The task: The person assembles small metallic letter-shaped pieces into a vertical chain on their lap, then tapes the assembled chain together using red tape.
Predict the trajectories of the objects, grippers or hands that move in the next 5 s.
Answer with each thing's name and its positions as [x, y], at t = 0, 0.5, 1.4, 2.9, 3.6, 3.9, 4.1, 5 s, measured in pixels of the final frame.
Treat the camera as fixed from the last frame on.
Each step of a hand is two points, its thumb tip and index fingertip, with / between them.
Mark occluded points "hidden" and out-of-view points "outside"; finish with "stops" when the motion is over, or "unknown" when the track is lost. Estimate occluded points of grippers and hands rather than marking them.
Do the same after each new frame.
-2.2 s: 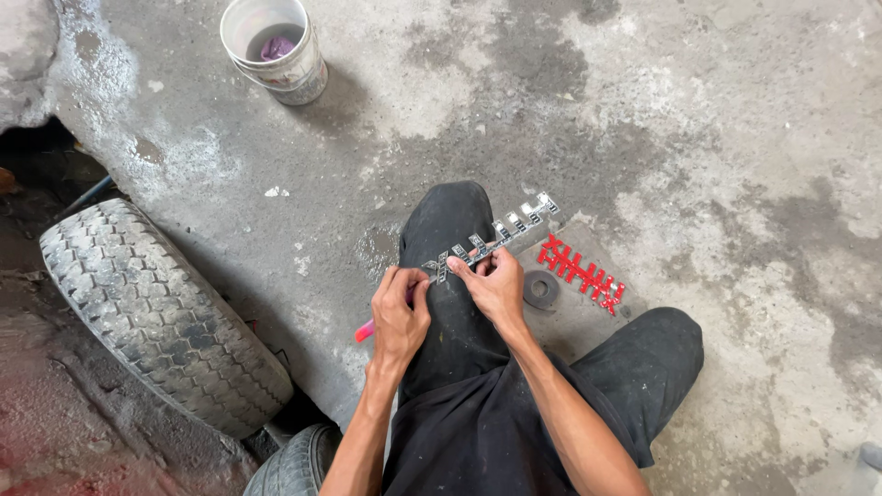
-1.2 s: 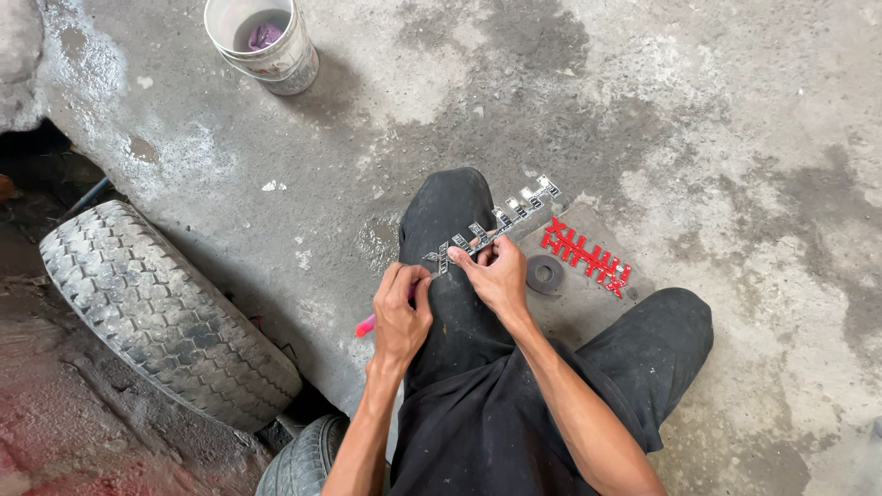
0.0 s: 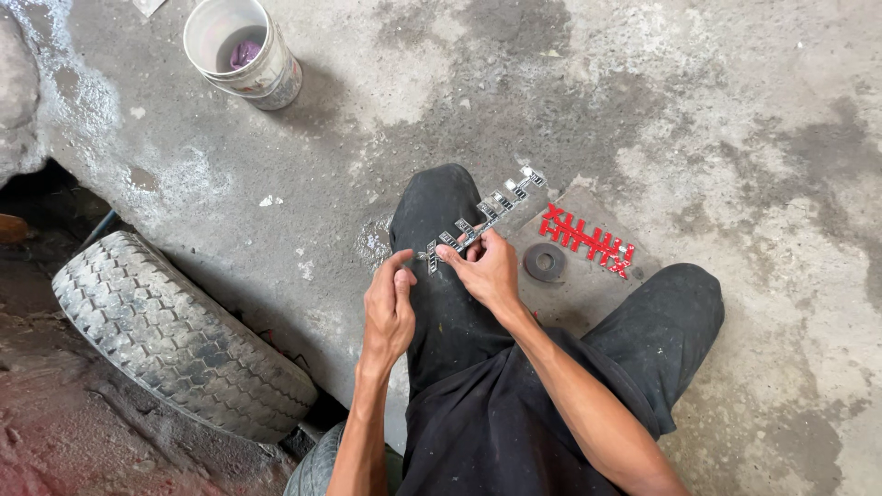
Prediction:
chrome HILUX letter emblem: [482, 220] [490, 218] [478, 226] hidden outside outside [845, 392] [785, 279]
pink utility knife: [367, 297] [361, 287] [356, 320] hidden [469, 171] [453, 200] [485, 284] [609, 299]
left hand: [405, 268]/[409, 252] [433, 279]/[431, 271] [420, 295]/[416, 290] [623, 154]/[609, 169] [589, 215]/[595, 184] [534, 195]/[552, 186] [544, 289]/[553, 293] [564, 273]/[592, 252]
right hand: [433, 246]/[462, 248] [434, 245]/[463, 241] [428, 244]/[456, 241] outside outside outside [869, 404]/[865, 378] [799, 271]/[764, 263]

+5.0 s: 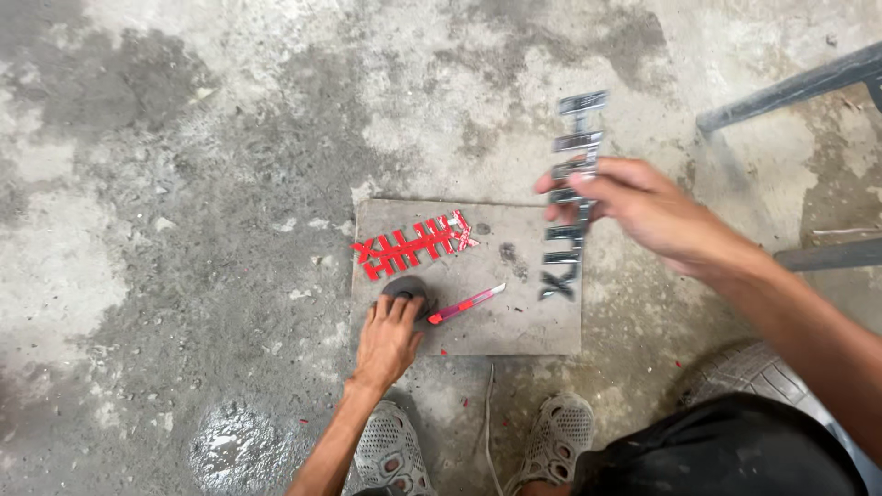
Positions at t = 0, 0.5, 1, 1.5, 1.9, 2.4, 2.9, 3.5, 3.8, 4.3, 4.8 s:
chrome HILUX letter emblem: [573, 197] [540, 238] [521, 252] [477, 243] [452, 248] [441, 243] [464, 245] [476, 249] [465, 264] [464, 333] [484, 339]
roll of red-backed black tape: [405, 298] [457, 318] [450, 318] [430, 318] [428, 320] [430, 320] [437, 329] [437, 324] [412, 353] [437, 375] [452, 363]
left hand: [424, 319]/[426, 282] [443, 318]/[453, 287] [433, 309]/[435, 289] [405, 303]/[414, 296] [394, 302]/[406, 302] [415, 304]/[422, 304] [428, 321]/[434, 315] [436, 336]/[438, 304] [443, 349]/[441, 329] [478, 373]/[475, 353] [496, 363]/[490, 342]
right hand: [576, 185]/[548, 193] [560, 204]/[518, 223] [552, 229]/[514, 225] [526, 231]/[496, 212] [522, 218]/[480, 223] [484, 259]/[469, 243] [475, 288]/[458, 243] [476, 282]/[473, 241] [477, 293]/[461, 249] [488, 330]/[467, 317] [491, 326]/[468, 326]

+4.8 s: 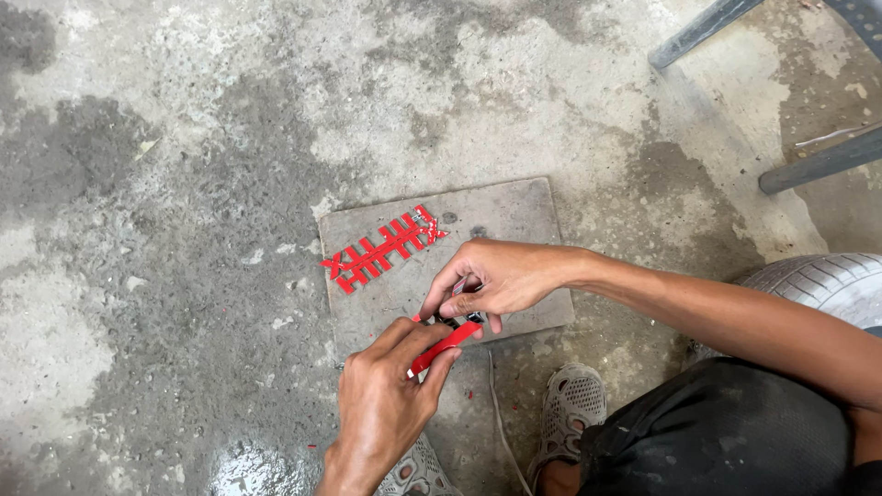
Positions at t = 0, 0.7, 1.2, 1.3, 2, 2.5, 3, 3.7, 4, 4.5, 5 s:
chrome HILUX letter emblem: [444, 328] [418, 330] [435, 332] [432, 333] [435, 347] [445, 352] [450, 357] [451, 363] [446, 358] [448, 274] [444, 260]
roll of red-backed black tape: [420, 361] [405, 393] [379, 355] [383, 357] [386, 371] [388, 373] [391, 378] [393, 385] [392, 377] [337, 356] [420, 356]
left hand: [456, 352]/[447, 331] [446, 376]/[434, 365] [431, 388]/[443, 357] [434, 389]/[444, 359] [443, 411]/[454, 366] [451, 421]/[462, 379] [454, 424]/[463, 379] [457, 434]/[468, 385] [448, 425]/[456, 375] [323, 346]/[329, 332] [396, 330]/[410, 316]
right hand: [446, 313]/[426, 318] [446, 310]/[427, 307] [441, 322]/[421, 318] [440, 323]/[420, 321] [455, 341]/[424, 335] [467, 345]/[436, 338] [479, 359]/[440, 340] [498, 372]/[443, 348] [487, 365]/[437, 341] [482, 315]/[437, 273] [446, 270]/[436, 262]

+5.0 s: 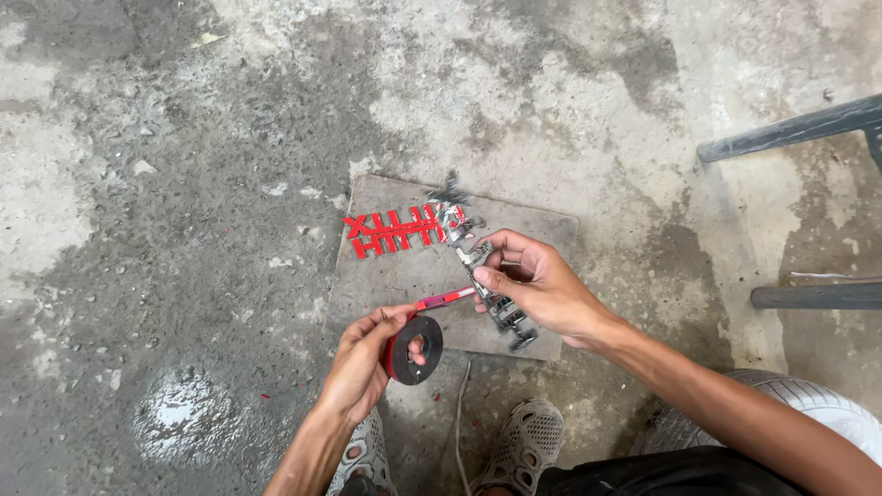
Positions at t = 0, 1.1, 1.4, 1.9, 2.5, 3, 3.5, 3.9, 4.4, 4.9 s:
chrome HILUX letter emblem: [478, 265] [478, 258] [481, 275] [489, 293] [491, 292] [480, 306] [484, 307] stops
roll of red-backed black tape: [413, 349] [440, 328] [443, 328] [450, 349] [458, 347] [453, 369] [457, 366] [459, 371] stops
left hand: [399, 315]/[416, 306] [448, 302]/[447, 301] [442, 298]/[441, 299] [454, 304]/[453, 314] [458, 301]/[457, 315] [452, 308]/[446, 318] [456, 312]/[456, 317] [458, 310]/[454, 317] stops
right hand: [478, 275]/[469, 264] [476, 265]/[474, 221] [478, 268]/[470, 243] [491, 289]/[486, 261] [494, 282]/[480, 254] [491, 286]/[479, 274] [499, 279]/[482, 291] [500, 280]/[482, 283] [495, 292]/[488, 258] [495, 292]/[492, 262]

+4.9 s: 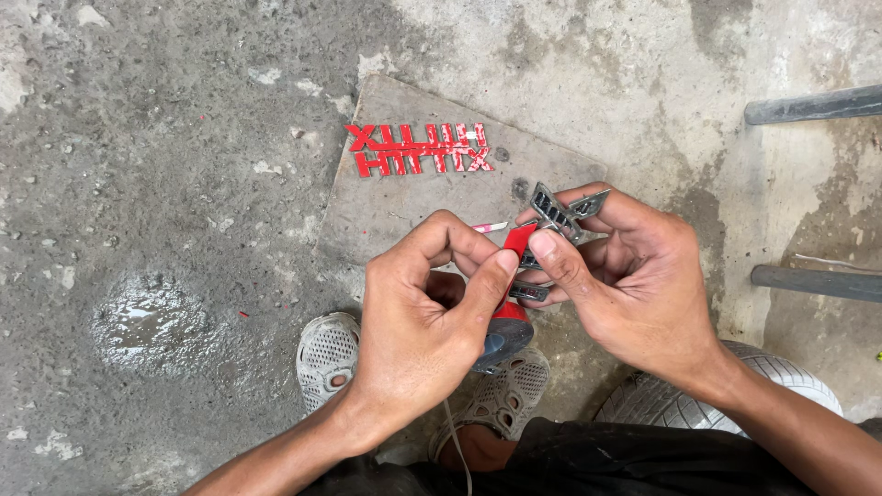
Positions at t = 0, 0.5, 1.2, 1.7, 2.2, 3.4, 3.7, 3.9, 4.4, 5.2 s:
chrome HILUX letter emblem: [531, 266] [528, 271] [539, 251] [547, 243] [551, 242] [539, 229] [528, 232] [537, 233] [543, 234] [555, 230]
roll of red-backed black tape: [500, 338] [500, 339] [489, 310] [481, 290] hidden [463, 280] [439, 290] [444, 292] [455, 298] [470, 309]
left hand: [509, 258]/[496, 274] [506, 262]/[495, 278] [492, 303]/[515, 252] [476, 318]/[510, 236] [486, 313]/[508, 237] [470, 302]/[509, 222] [468, 291]/[498, 235] [464, 300]/[499, 250] [453, 321]/[499, 247] [482, 307]/[524, 250]
right hand: [545, 246]/[545, 208] [539, 247]/[540, 219] [551, 203]/[550, 211] [564, 194]/[563, 197] [570, 196]/[570, 197] [543, 206]/[539, 188] [532, 203]/[528, 170] [541, 206]/[544, 162] [552, 200]/[559, 158] [567, 197]/[582, 143]

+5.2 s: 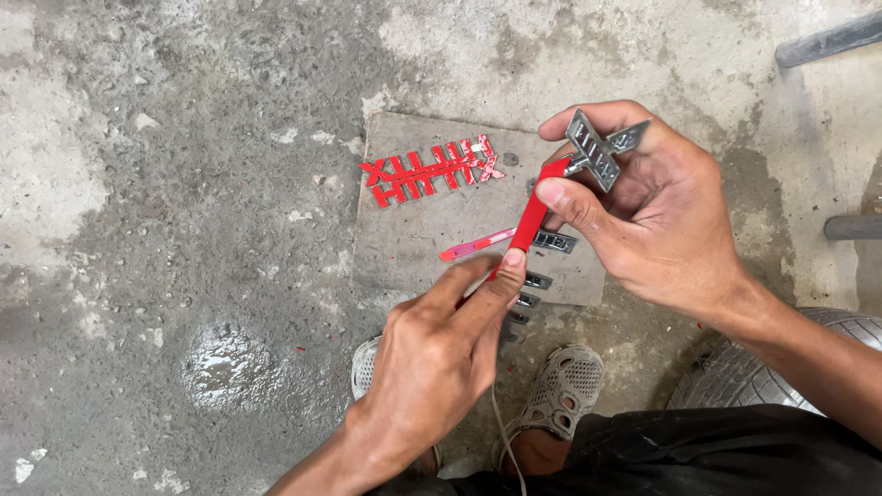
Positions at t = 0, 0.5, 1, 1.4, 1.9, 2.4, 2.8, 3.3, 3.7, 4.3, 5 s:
chrome HILUX letter emblem: [544, 225] [530, 217] [537, 200] [542, 200] [547, 197] [550, 195] [542, 188] [541, 192] [538, 180] [562, 161] [576, 152]
roll of red-backed black tape: [480, 314] [489, 320] [485, 311] [464, 301] [474, 299] [476, 292] [492, 320] [497, 332] [475, 321] [453, 310] [459, 302]
left hand: [494, 310]/[520, 249] [486, 291]/[507, 239] [479, 293]/[488, 245] [476, 315]/[494, 246] [476, 325]/[494, 243] [484, 317]/[503, 243] [493, 286]/[509, 239] [487, 301]/[510, 253] [471, 285]/[479, 246] [458, 319]/[490, 251] [473, 304]/[488, 241]
right hand: [548, 191]/[555, 136] [511, 236]/[499, 210] [520, 202]/[512, 171] [529, 200]/[525, 171] [528, 200]/[524, 177] [534, 198]/[530, 173] [531, 217]/[522, 186] [524, 204]/[513, 211] [512, 213]/[504, 182] [540, 184]/[534, 151] [547, 178]/[545, 155]

